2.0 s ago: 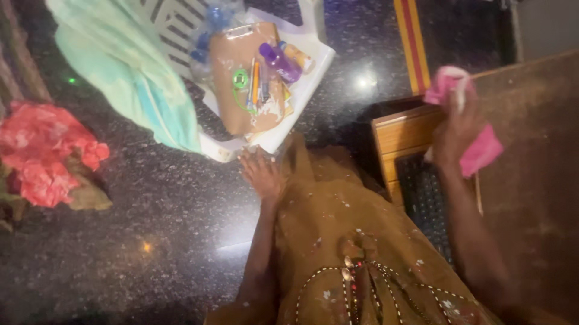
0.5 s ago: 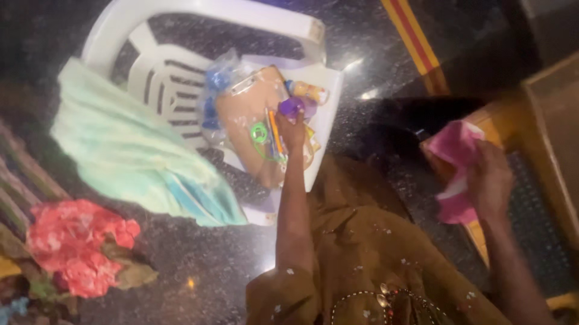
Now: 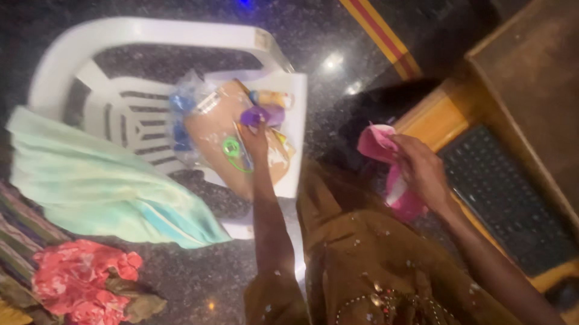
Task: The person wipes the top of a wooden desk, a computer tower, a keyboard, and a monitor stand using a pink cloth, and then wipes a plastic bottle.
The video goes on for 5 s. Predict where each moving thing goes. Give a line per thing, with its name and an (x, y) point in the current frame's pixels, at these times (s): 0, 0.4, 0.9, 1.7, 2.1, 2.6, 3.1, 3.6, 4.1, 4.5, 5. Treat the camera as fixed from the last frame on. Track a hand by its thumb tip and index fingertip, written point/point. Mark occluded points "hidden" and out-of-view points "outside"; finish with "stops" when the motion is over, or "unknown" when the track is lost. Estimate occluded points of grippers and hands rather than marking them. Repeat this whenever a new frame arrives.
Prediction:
pink cloth: (394, 170) (410, 185) (434, 197) (475, 193) (471, 231) (491, 245) (476, 250) (470, 234) (491, 189) (532, 198) (565, 224)
purple plastic bottle: (263, 116) (289, 159) (380, 178) (402, 170) (423, 174) (455, 179) (472, 220) (483, 186) (480, 138) (547, 171) (575, 237)
left hand: (263, 120)/(246, 115) (279, 159)/(263, 153) (355, 169)/(358, 154) (379, 155)/(387, 151) (391, 175)/(413, 144) (420, 173)/(437, 143) (396, 172)/(433, 164) (442, 157)/(426, 125) (437, 151)/(438, 126) (496, 187)/(489, 136) (509, 207)/(502, 173)
right hand: (396, 153)/(393, 135) (411, 175)/(409, 154) (401, 215)/(410, 187) (446, 228)/(445, 212) (469, 215)/(465, 172) (498, 231)/(499, 187) (481, 200)/(446, 182) (472, 228)/(466, 171) (447, 237)/(483, 209) (505, 207)/(551, 159) outside/(570, 112)

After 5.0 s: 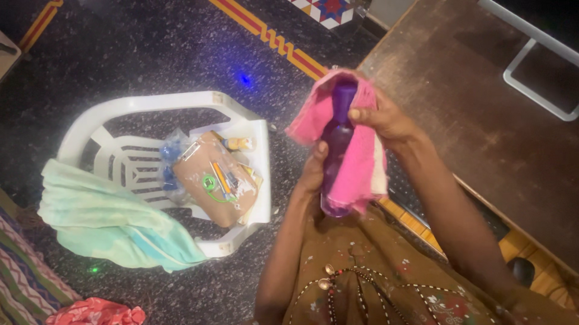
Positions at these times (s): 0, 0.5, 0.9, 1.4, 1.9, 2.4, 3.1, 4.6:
pink cloth: (355, 144) (336, 144) (327, 140) (328, 146) (328, 165) (332, 171) (340, 155) (324, 188)
purple plastic bottle: (337, 144) (329, 121) (321, 115) (309, 105) (301, 120) (301, 125) (320, 112) (293, 126)
left hand: (326, 145)/(346, 131) (343, 133)/(340, 121) (317, 132)/(323, 115) (312, 134)/(318, 108) (283, 129)/(308, 109) (286, 137)/(304, 116) (312, 132)/(314, 112) (297, 148)/(283, 110)
right hand: (349, 116)/(332, 77) (339, 114)/(350, 83) (320, 140)/(326, 108) (320, 148)/(328, 114) (321, 189)/(327, 161) (318, 164)/(328, 121) (327, 145)/(346, 104) (337, 151)/(337, 138)

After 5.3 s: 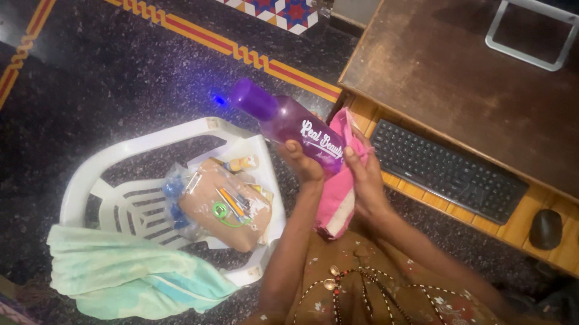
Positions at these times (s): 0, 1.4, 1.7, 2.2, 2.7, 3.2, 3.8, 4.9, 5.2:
pink cloth: (339, 185) (416, 180) (413, 180) (420, 160) (450, 126) (464, 140) (429, 186) (499, 221) (517, 228)
purple plastic bottle: (291, 126) (373, 118) (368, 113) (377, 111) (418, 163) (432, 149) (413, 124) (526, 157) (567, 181)
left hand: (289, 147)/(293, 113) (349, 115)/(369, 101) (346, 118)/(360, 97) (362, 114)/(356, 103) (411, 124)/(414, 108) (417, 131)/(420, 125) (412, 125)/(400, 105) (531, 173)/(518, 132) (572, 201)/(567, 155)
right hand: (347, 149)/(349, 128) (411, 135)/(400, 113) (425, 134)/(406, 126) (413, 162)/(418, 134) (426, 129)/(439, 93) (484, 88)/(473, 66) (449, 139)/(431, 123) (507, 173)/(531, 152) (536, 189)/(559, 179)

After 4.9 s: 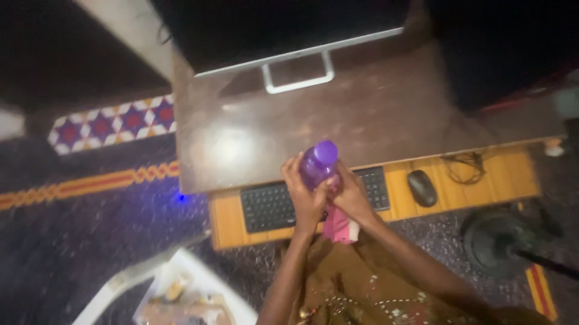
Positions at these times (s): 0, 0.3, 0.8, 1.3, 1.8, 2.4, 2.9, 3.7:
pink cloth: (339, 221) (364, 212) (411, 150) (414, 139) (398, 149) (318, 145) (267, 168) (208, 275)
purple plastic bottle: (320, 166) (363, 161) (457, 97) (468, 87) (460, 86) hidden hidden hidden
left hand: (329, 176)/(301, 154) (369, 176)/(345, 146) (325, 170)/(306, 153) (298, 178)/(287, 165) (284, 183)/(272, 173) (242, 230)/(225, 228) (218, 275)/(204, 281) (209, 322)/outside
right hand: (319, 184)/(326, 158) (355, 176)/(366, 157) (430, 110)/(457, 101) (442, 98)/(474, 88) (419, 116)/(454, 108) (298, 155)/(295, 128) (261, 175)/(246, 169) (185, 282)/(176, 267)

